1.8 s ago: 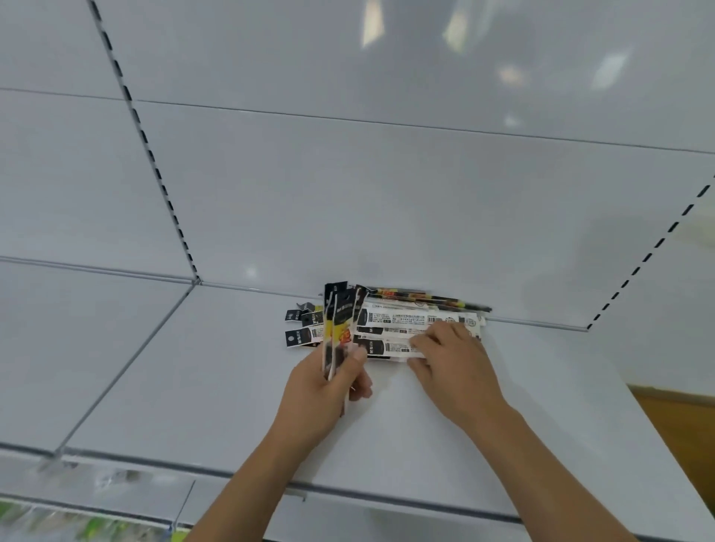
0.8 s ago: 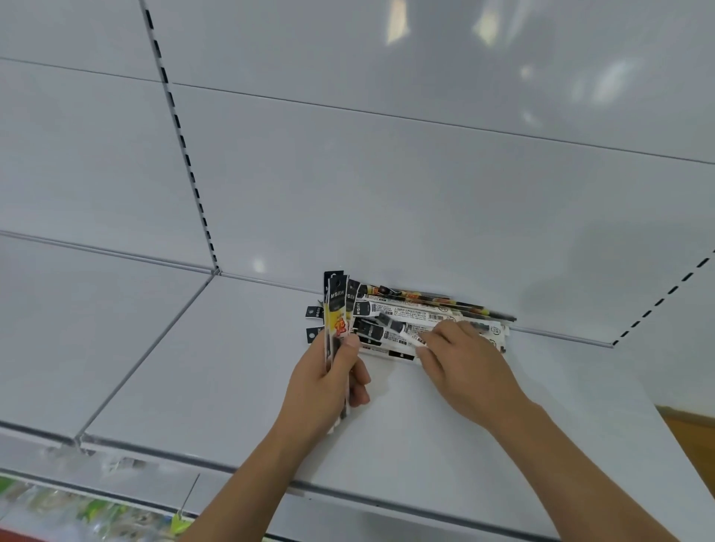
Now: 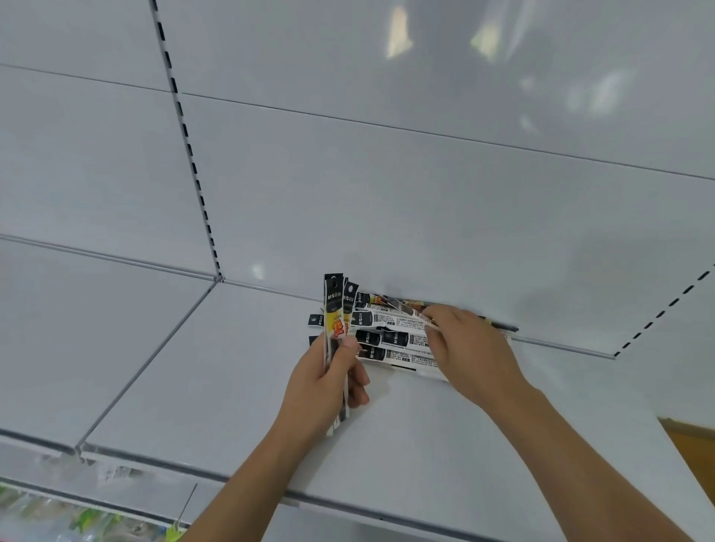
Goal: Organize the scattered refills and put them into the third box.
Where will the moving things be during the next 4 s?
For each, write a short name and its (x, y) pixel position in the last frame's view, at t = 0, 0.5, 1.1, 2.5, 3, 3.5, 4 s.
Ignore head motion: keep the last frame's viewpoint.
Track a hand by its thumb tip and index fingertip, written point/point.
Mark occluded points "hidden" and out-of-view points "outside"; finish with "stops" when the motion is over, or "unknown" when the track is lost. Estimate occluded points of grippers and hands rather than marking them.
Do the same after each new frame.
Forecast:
bunch of packaged pen refills: (338, 335) (337, 337) (339, 336) (342, 339) (341, 331) (292, 344) (354, 343)
bunch of packaged pen refills: (422, 318) (419, 315) (422, 318) (446, 287) (415, 328) (360, 365) (457, 330)
left hand: (351, 338)/(355, 359) (349, 338)/(355, 361) (353, 338)/(359, 359) (353, 341)/(361, 364) (354, 329)/(360, 351) (304, 345)/(314, 368) (366, 346)/(371, 373)
right hand: (431, 330)/(426, 321) (433, 329)/(427, 316) (425, 335)/(428, 324) (444, 300)/(439, 308) (408, 348)/(414, 369) (371, 376)/(382, 388) (434, 338)/(424, 361)

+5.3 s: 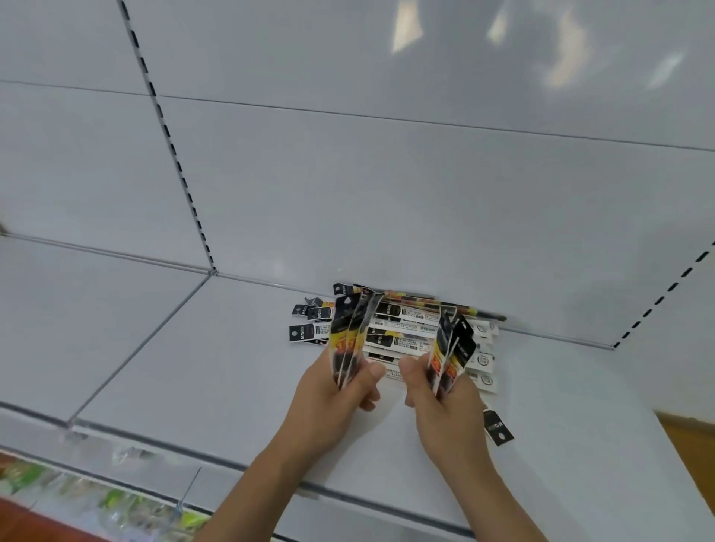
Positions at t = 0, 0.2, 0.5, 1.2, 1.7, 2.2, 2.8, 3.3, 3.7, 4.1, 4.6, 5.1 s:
bunch of packaged pen refills: (349, 341) (360, 350) (317, 351) outside outside outside outside outside outside outside stops
bunch of packaged pen refills: (449, 353) (426, 355) (414, 345) outside outside outside outside outside outside stops
left hand: (380, 365)/(369, 382) (376, 377)/(365, 398) (342, 367)/(336, 400) outside outside outside outside outside outside outside outside outside
right hand: (409, 362)/(410, 386) (395, 367)/(401, 390) (387, 363)/(394, 391) outside outside outside outside outside outside outside outside outside

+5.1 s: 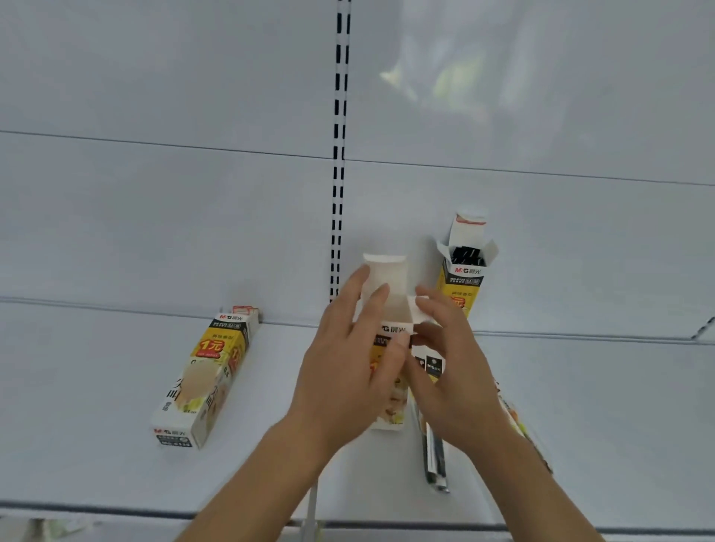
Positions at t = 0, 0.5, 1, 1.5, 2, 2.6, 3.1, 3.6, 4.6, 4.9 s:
bunch of packaged pen refills: (431, 430) (431, 430) (430, 418) (435, 403) (438, 395) (433, 226) (387, 319) (436, 431) (502, 271) (475, 221)
left hand: (399, 335)/(386, 283) (390, 316)/(377, 270) (385, 318)/(372, 281) (388, 317)/(375, 280) (388, 315)/(374, 279) (396, 325)/(381, 285) (394, 329)/(377, 284) (400, 336)/(387, 281) (398, 339)/(386, 283) (399, 343)/(388, 289)
right hand: (399, 355)/(415, 304) (399, 354)/(418, 299) (415, 404)/(440, 415) (434, 374)/(462, 394) (429, 381)/(451, 396) (411, 231)/(414, 231) (404, 298)/(394, 295) (405, 399)/(421, 391) (500, 257)/(493, 274) (465, 222)/(463, 234)

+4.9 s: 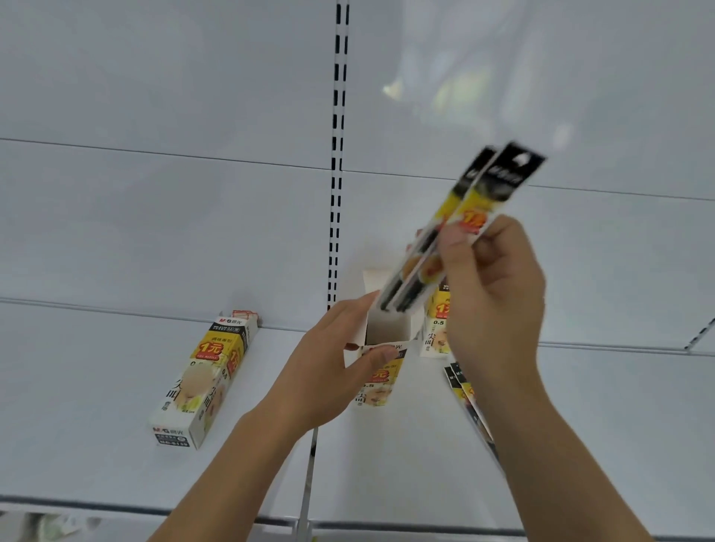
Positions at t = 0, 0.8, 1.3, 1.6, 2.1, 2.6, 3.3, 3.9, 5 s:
bunch of packaged pen refills: (456, 229) (388, 313) hidden hidden hidden hidden hidden hidden hidden
bunch of packaged pen refills: (474, 411) (474, 411) (474, 411) (500, 419) (514, 415) (486, 424) (479, 436) (562, 238) (451, 252)
yellow and white refill box: (381, 367) (380, 364) (399, 359) (423, 366) (424, 366) (414, 370) (412, 371) (413, 372) (417, 378)
left hand: (391, 346)/(382, 294) (387, 341)/(387, 297) (406, 337)/(397, 288) (431, 341)/(421, 291) (427, 337)/(414, 289) (419, 339)/(405, 291) (421, 340)/(409, 292) (424, 343)/(413, 294) (435, 344)/(430, 299)
right hand: (452, 230)/(449, 241) (404, 307)/(388, 302) (454, 302)/(440, 295) (474, 385)/(485, 385) (487, 379)/(493, 391) (464, 411)/(475, 411) (438, 417)/(454, 422) (546, 230)/(529, 236) (443, 237)/(428, 236)

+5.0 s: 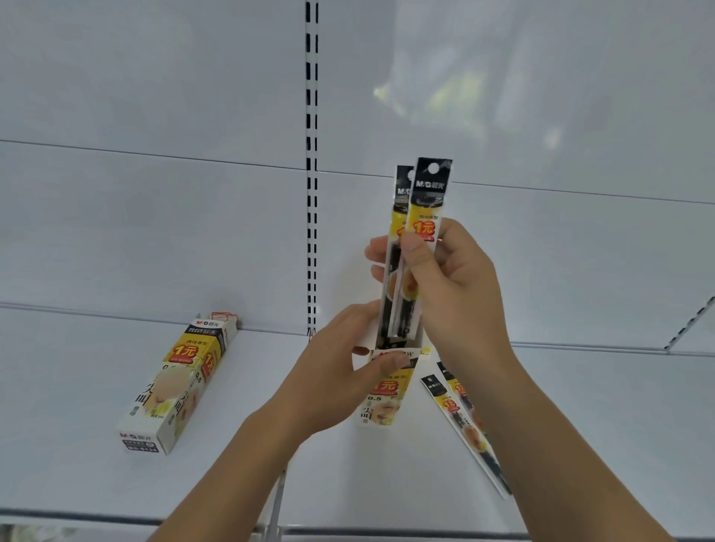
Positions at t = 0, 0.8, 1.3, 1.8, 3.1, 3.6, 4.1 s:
bunch of packaged pen refills: (410, 255) (472, 425) (472, 419) (477, 409) (412, 301) (384, 314) (384, 314)
yellow and white refill box: (387, 382) (397, 373) (403, 373) (405, 377) (400, 373) (379, 364) (371, 357)
left hand: (405, 347)/(401, 301) (405, 351)/(400, 302) (408, 348)/(404, 298) (410, 352)/(402, 301) (406, 343)/(398, 295) (386, 337)/(378, 288) (376, 325)/(365, 277)
right hand: (412, 239)/(397, 238) (455, 309)/(445, 306) (451, 395)/(466, 410) (459, 378)/(467, 392) (431, 290)/(410, 273) (410, 298)/(393, 290) (415, 310)/(412, 288)

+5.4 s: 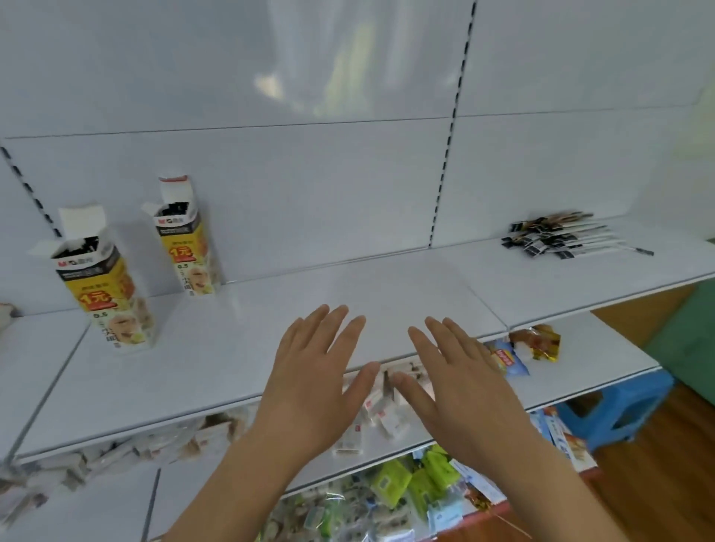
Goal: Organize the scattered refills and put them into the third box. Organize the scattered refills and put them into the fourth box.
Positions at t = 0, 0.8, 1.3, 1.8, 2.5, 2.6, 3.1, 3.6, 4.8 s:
small bunch of packaged pen refills: hidden hidden hidden (547, 253) (547, 253) (546, 252) (538, 257) (558, 231) (527, 240)
left hand: (372, 364)/(359, 320) (582, 286)/(568, 265) (630, 269)/(602, 257) (603, 249)/(574, 241) (583, 261)/(571, 262) (586, 264)/(574, 265) (594, 256)/(565, 257) (594, 217)/(590, 223) (564, 233)/(563, 228)
right hand: (399, 375)/(409, 328) (602, 294)/(609, 274) (656, 270)/(644, 253) (634, 241)/(610, 232) (594, 253)/(583, 242) (592, 253)/(577, 240) (586, 247)/(584, 247) (600, 230)/(595, 225) (594, 230)/(587, 240)

